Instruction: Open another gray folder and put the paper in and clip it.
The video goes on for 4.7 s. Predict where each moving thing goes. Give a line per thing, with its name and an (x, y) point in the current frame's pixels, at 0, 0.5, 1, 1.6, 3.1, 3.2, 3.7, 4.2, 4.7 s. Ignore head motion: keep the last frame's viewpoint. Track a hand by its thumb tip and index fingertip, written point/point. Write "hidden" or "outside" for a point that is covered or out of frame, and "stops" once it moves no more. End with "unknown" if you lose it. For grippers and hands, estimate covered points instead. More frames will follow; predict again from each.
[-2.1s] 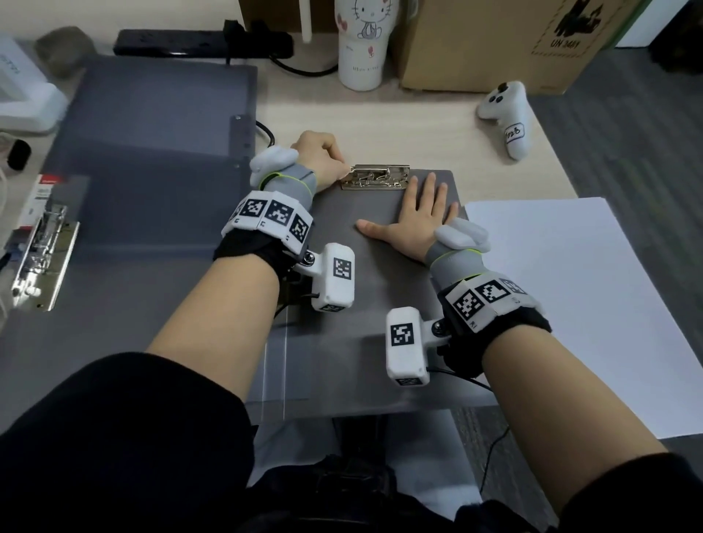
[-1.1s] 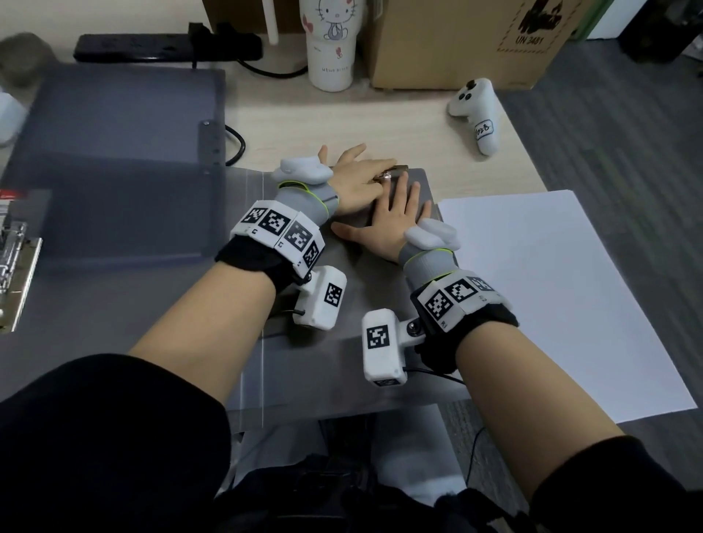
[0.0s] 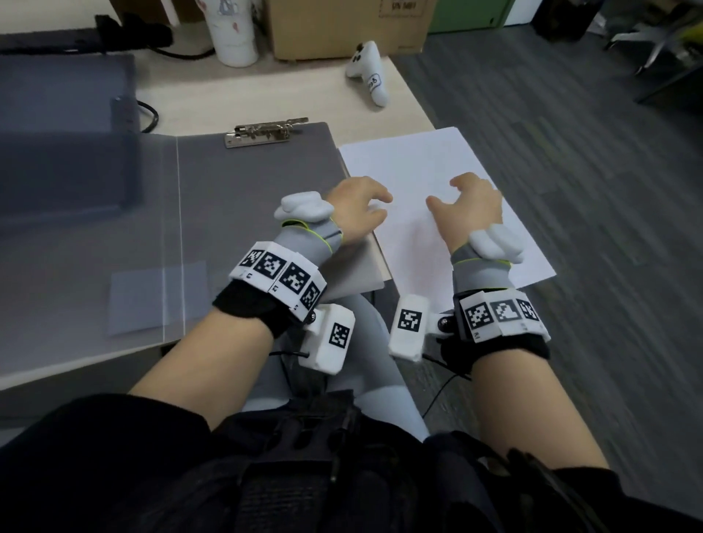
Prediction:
white paper sheets: (434, 209) (441, 217) (447, 172) (440, 174) (419, 103) (402, 87) (309, 85) (265, 152) (277, 227)
left hand: (385, 212)/(388, 203) (395, 218)/(405, 219) (439, 185)/(452, 196) (434, 188)/(440, 199) (358, 110)/(351, 115) (322, 94)/(332, 93) (199, 125)/(201, 119) (163, 162)/(151, 151) (198, 220)/(199, 195)
right hand: (435, 193)/(452, 182) (453, 219)/(502, 212) (458, 192)/(461, 195) (445, 196)/(453, 193) (468, 134)/(491, 107) (449, 128)/(469, 105) (350, 141)/(359, 144) (357, 129)/(361, 93) (348, 190)/(345, 170)

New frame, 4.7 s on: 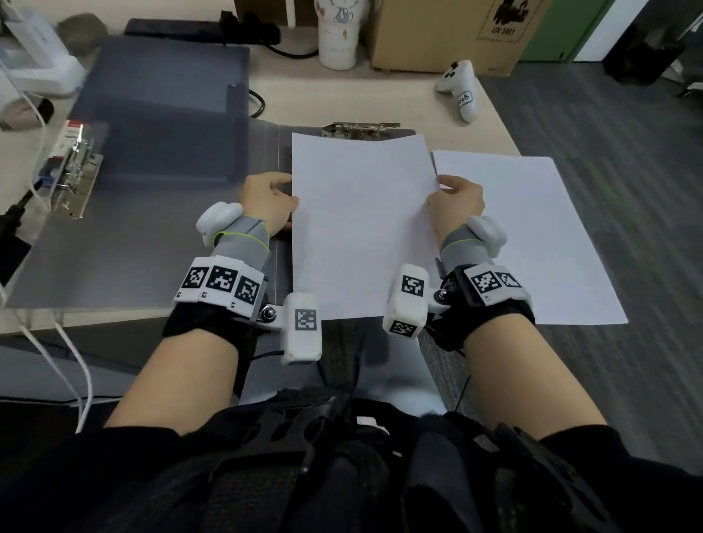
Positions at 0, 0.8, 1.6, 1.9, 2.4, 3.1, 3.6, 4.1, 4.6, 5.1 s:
gray clip folder: (269, 236) (269, 236) (269, 236) (269, 236) (269, 236) (278, 243) (277, 229) (283, 218) (294, 207) (294, 207)
white paper sheets: (362, 220) (352, 205) (347, 204) (346, 200) (349, 197) (359, 193) (359, 195) (358, 197) (360, 207) (360, 207)
left hand: (294, 202)/(296, 180) (289, 191)/(299, 194) (302, 191)/(320, 157) (309, 173)/(320, 145) (304, 148)/(320, 146) (337, 97)/(336, 99) (330, 119)/(322, 121) (329, 123)/(323, 125) (332, 140)/(329, 123) (390, 177)/(403, 176)
right hand: (437, 195)/(434, 176) (413, 190)/(423, 186) (382, 171)/(396, 161) (350, 154)/(396, 132) (346, 154)/(364, 117) (345, 153)/(360, 119) (344, 154)/(361, 121) (343, 154)/(363, 121) (357, 155)/(364, 132) (408, 186)/(394, 180)

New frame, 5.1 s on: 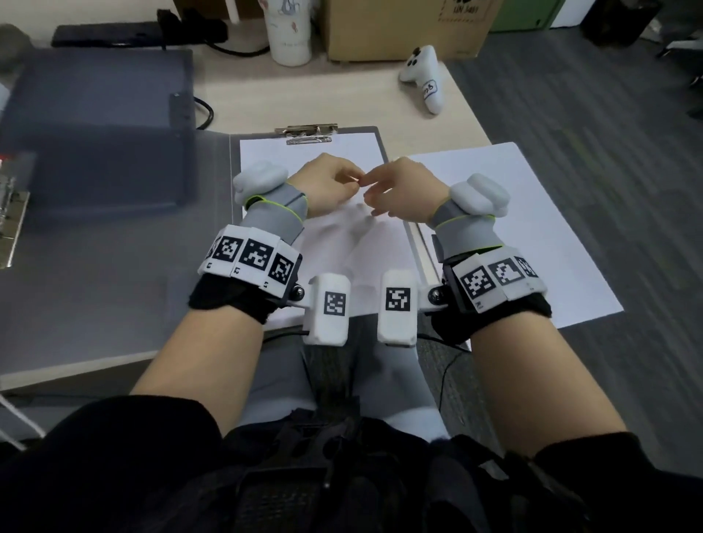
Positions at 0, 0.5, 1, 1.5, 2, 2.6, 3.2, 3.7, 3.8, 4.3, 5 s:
gray clip folder: (225, 225) (225, 225) (225, 225) (225, 225) (225, 225) (225, 225) (225, 225) (73, 291) (71, 283) (281, 180) (282, 187)
white paper sheets: (516, 231) (516, 231) (496, 234) (517, 187) (538, 77) (406, 109) (256, 166) (190, 203) (191, 203) (222, 204) (224, 218)
left hand: (351, 187)/(366, 183) (422, 234)/(420, 242) (418, 229)/(431, 232) (436, 204)/(436, 201) (397, 62)/(411, 58) (293, 111)/(294, 127) (176, 188)/(188, 184) (27, 250)/outside (31, 248)/outside (106, 237)/(117, 211) (141, 237)/(134, 221)
right hand: (371, 196)/(356, 189) (485, 224)/(498, 204) (510, 241)/(578, 234) (605, 199)/(616, 188) (611, 116)/(644, 121) (444, 136)/(453, 158) (303, 163)/(306, 160) (237, 193)/(244, 186) (234, 194)/(242, 187) (267, 199)/(276, 195) (257, 215)/(282, 201)

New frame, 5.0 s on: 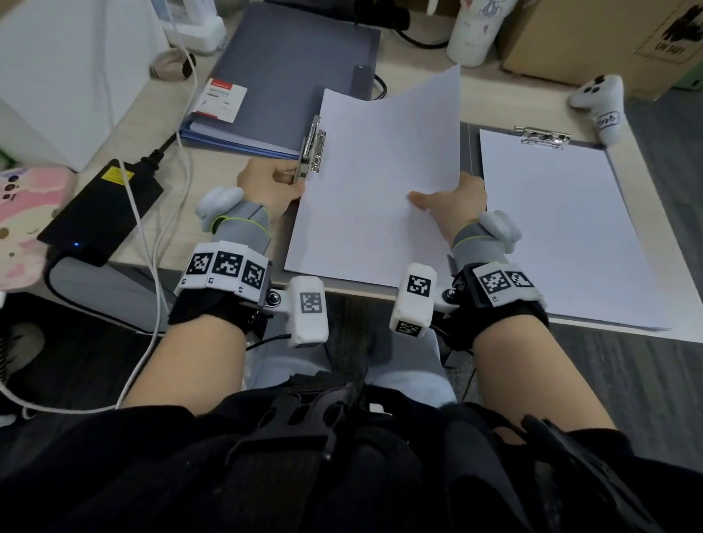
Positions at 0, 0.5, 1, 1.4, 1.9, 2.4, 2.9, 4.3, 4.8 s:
gray clip folder: (470, 170) (468, 171) (468, 168) (469, 169) (468, 170) (468, 169) (469, 171) (482, 160) (477, 196)
left hand: (313, 181)/(307, 166) (309, 167)/(309, 181) (313, 135)/(313, 137) (299, 122)/(316, 132) (307, 148)/(295, 173) (314, 167)/(305, 189) (302, 188)/(298, 190) (507, 160)/(510, 110) (509, 201)/(514, 202)
right hand: (409, 192)/(431, 187) (405, 201)/(439, 183) (398, 202)/(455, 183) (402, 201)/(455, 185) (407, 200)/(453, 187) (412, 202)/(453, 188) (412, 204)/(448, 191) (643, 107)/(584, 112) (614, 237)/(599, 229)

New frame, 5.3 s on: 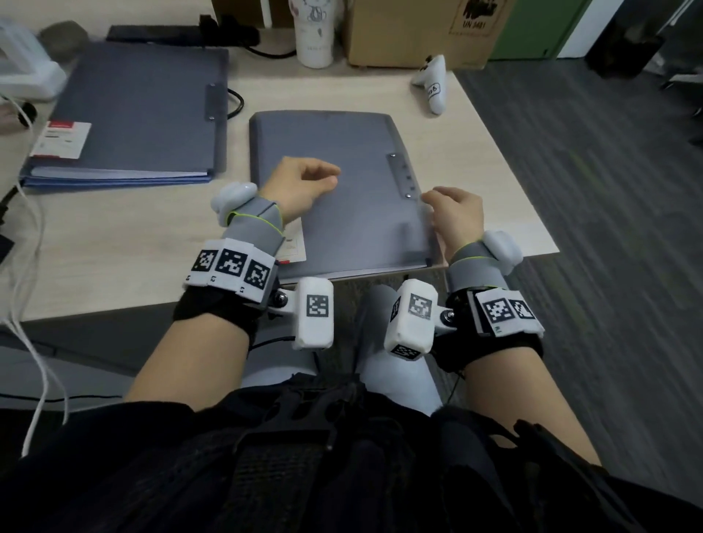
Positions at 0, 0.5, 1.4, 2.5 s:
gray clip folder: (338, 192) (328, 195) (197, 126) (139, 99)
left hand: (334, 181)/(336, 172) (275, 208)/(248, 221) (108, 133)/(94, 136) (54, 106)/(55, 95)
right hand: (412, 191)/(417, 192) (374, 204)/(415, 197) (265, 140)/(293, 129) (200, 103)/(228, 97)

